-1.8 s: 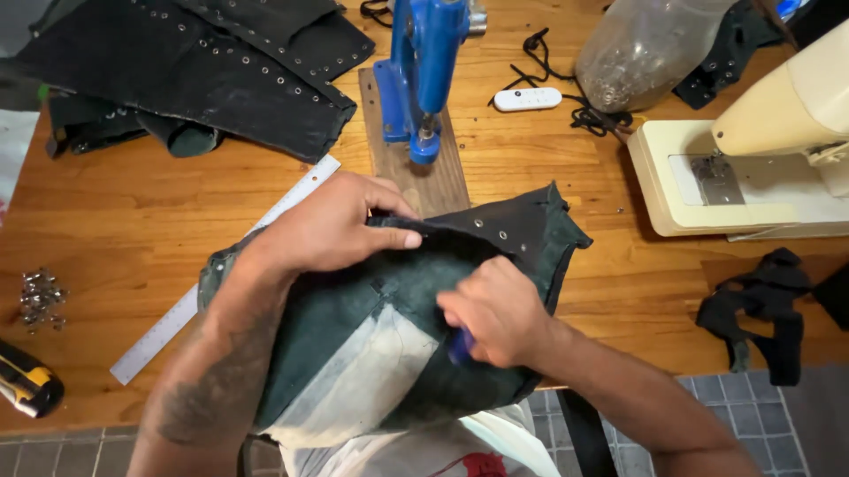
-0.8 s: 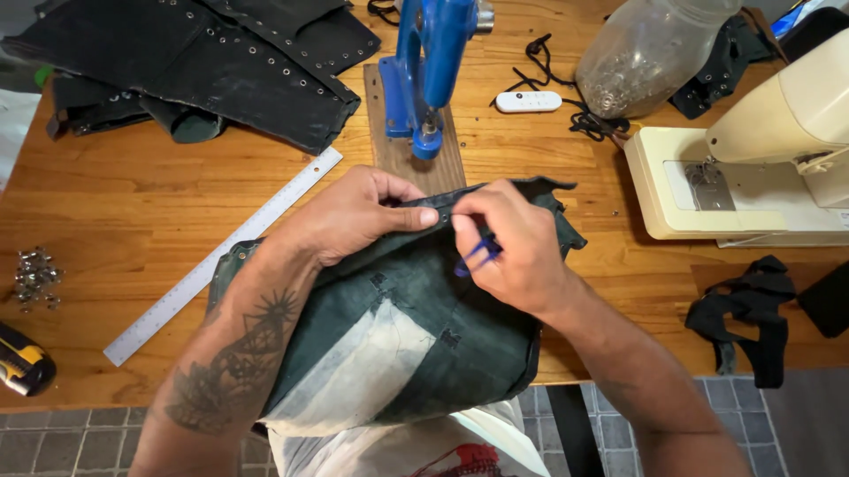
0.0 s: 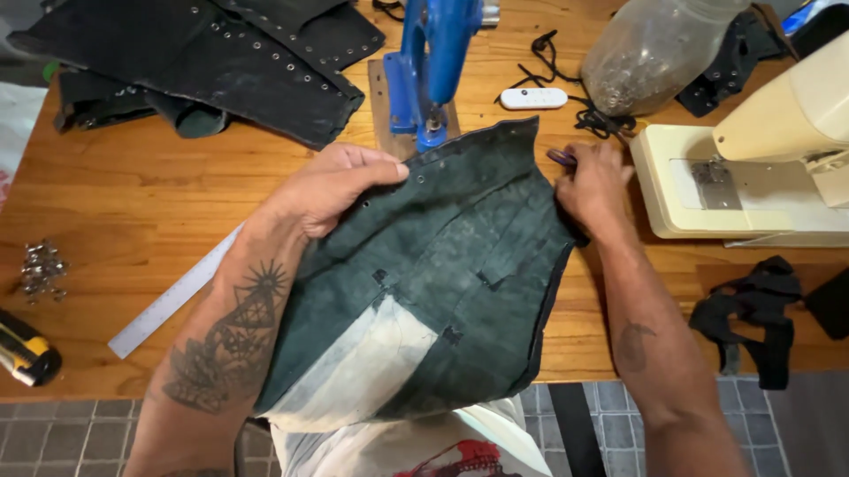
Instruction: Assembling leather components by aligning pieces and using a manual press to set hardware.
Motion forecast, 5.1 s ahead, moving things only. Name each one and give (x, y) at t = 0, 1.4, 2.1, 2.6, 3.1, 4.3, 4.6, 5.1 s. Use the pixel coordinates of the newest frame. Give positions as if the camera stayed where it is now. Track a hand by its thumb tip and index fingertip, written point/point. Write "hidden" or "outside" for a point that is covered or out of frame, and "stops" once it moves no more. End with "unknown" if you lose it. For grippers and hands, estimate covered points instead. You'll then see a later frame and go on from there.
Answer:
large black leather panel with eyelets and green-and-white lining: (422, 278) (385, 218) (380, 265) (380, 267) (390, 285) (372, 295) (366, 301) (365, 302)
blue thread snips: (562, 159) hidden (492, 146) stops
left hand: (409, 179)/(413, 179) (176, 112)/(183, 100) (297, 344)/(280, 341) (246, 327)/(236, 324) (232, 317)/(222, 312) (216, 375)/(199, 361) (202, 372)/(188, 365) (201, 375)/(184, 378)
right hand: (565, 180)/(568, 153) (588, 132)/(595, 117) (518, 311)/(525, 277) (561, 283)/(574, 285) (587, 273)/(582, 255) (562, 323)/(557, 306) (567, 303)/(557, 294) (562, 340)/(558, 315)

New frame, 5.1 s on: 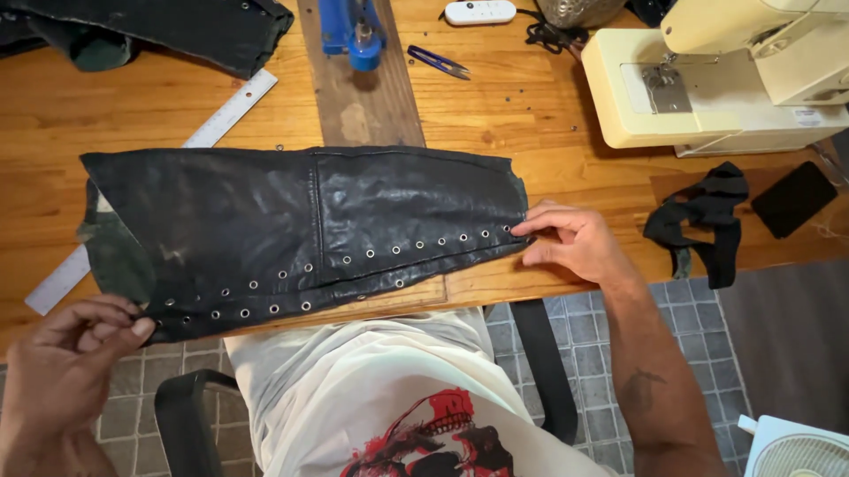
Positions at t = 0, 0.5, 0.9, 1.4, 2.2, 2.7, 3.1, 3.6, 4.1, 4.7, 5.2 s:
left hand: (144, 327)/(124, 331) (137, 328)/(95, 342) (148, 329)/(96, 346) (152, 327)/(99, 345) (157, 336)/(139, 297) (170, 341)/(169, 295) (162, 329)/(157, 299) (155, 332)/(149, 308) (152, 330)/(149, 307) (149, 332)/(147, 308) (158, 339)/(151, 311)
right hand: (521, 258)/(517, 233) (510, 230)/(513, 228) (513, 232)/(517, 232) (515, 233)/(519, 234) (518, 231)/(522, 230) (520, 232)/(522, 226) (527, 230)/(528, 228) (522, 236)/(527, 236) stops

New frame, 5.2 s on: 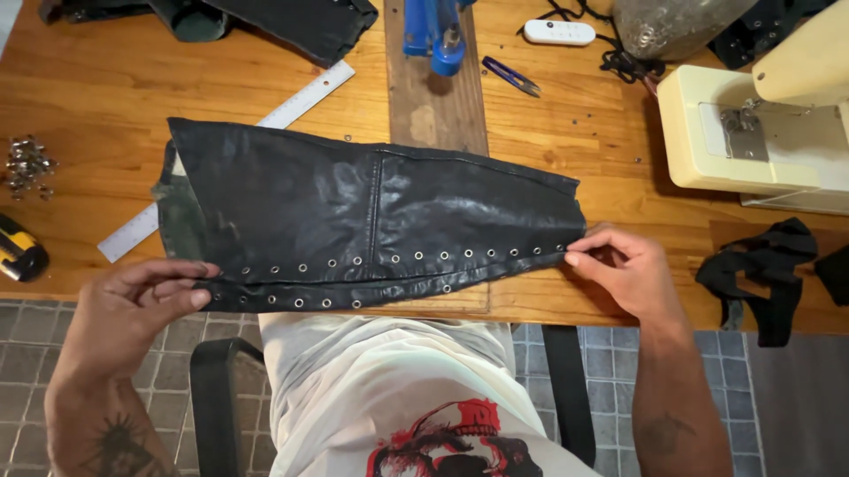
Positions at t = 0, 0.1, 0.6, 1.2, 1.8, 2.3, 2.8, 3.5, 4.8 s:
large black leather panel with eyelets and green-and-white lining: (371, 223) (374, 222) (374, 222) (363, 194) outside outside outside stops
left hand: (208, 298)/(206, 270) (209, 303)/(206, 270) (244, 309)/(222, 267) (268, 250)/(264, 224) unknown
right hand: (568, 257)/(569, 249) (573, 260)/(576, 248) (541, 287)/(551, 247) (516, 236)/(515, 220) (362, 57)/(320, 6) (289, 69)/(292, 11) (344, 163)/(336, 119) (416, 202)/(403, 166) outside

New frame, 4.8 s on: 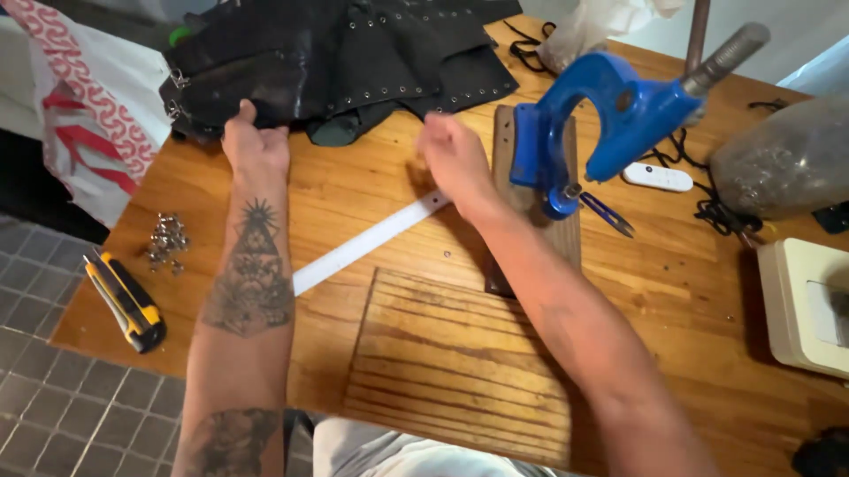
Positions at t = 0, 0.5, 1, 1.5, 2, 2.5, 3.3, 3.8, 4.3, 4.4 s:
small black leather panel with eyelets and curved cutout: (252, 73) (318, 62) (445, 217) (538, 405) (529, 405) (520, 419) (484, 374) (481, 361) (479, 353) (481, 360)
left hand: (241, 96)/(239, 100) (254, 103)/(249, 102) (353, 111)/(358, 83) (465, 337)/(478, 313) (450, 439)/(441, 423) (469, 450)/(455, 441) (429, 263)/(425, 249) (419, 222)/(417, 215) (433, 211)/(429, 205) (445, 210)/(437, 211)
right hand: (419, 140)/(424, 126) (433, 27)/(441, 38) (570, 213)/(609, 229) (618, 420)/(628, 414) (585, 399)/(600, 374) (546, 419)/(552, 381) (497, 462)/(491, 399) outside outside outside

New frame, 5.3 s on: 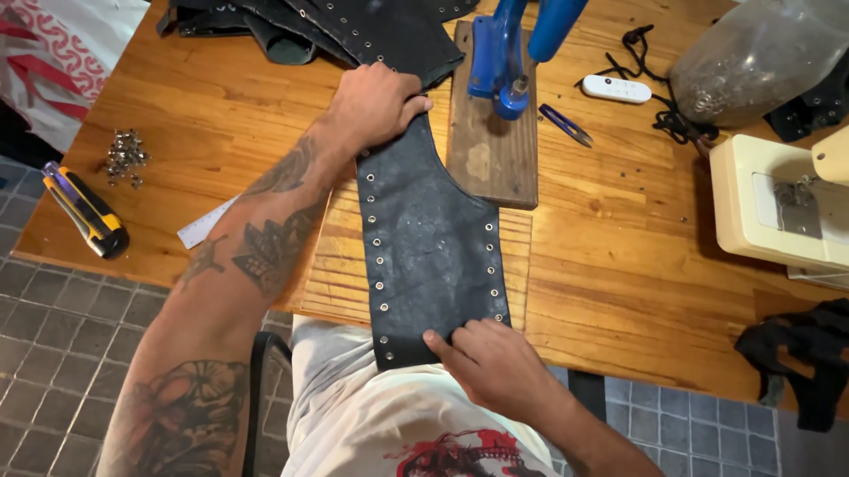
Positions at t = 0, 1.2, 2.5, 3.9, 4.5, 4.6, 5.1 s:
left hand: (429, 100)/(401, 103) (432, 113)/(405, 104) (393, 117)/(389, 100) stops

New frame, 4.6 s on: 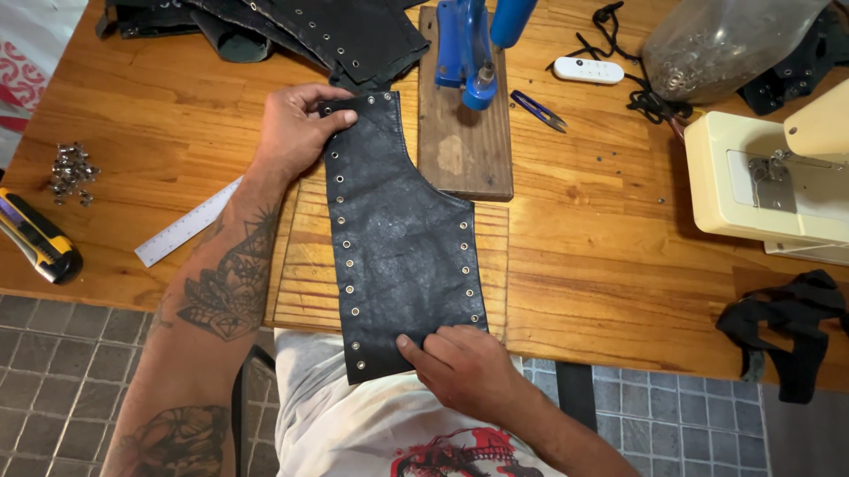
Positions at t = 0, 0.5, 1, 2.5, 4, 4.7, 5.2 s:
small black leather panel with eyelets and curved cutout: (399, 241) (399, 241) (399, 241) (401, 241) (377, 260) (393, 264) (385, 251)
left hand: (356, 115)/(352, 99) (357, 115)/(353, 98) (357, 115)/(353, 99) (358, 116)/(354, 99) (156, 70)/(209, 140) (377, 218)/(364, 202) (455, 359)/(426, 271)
right hand: (416, 354)/(402, 343) (416, 353)/(403, 341) (415, 356)/(402, 342) (416, 357)/(401, 342) (550, 304)/(544, 285) (515, 302)/(499, 305) (436, 347)/(431, 276)

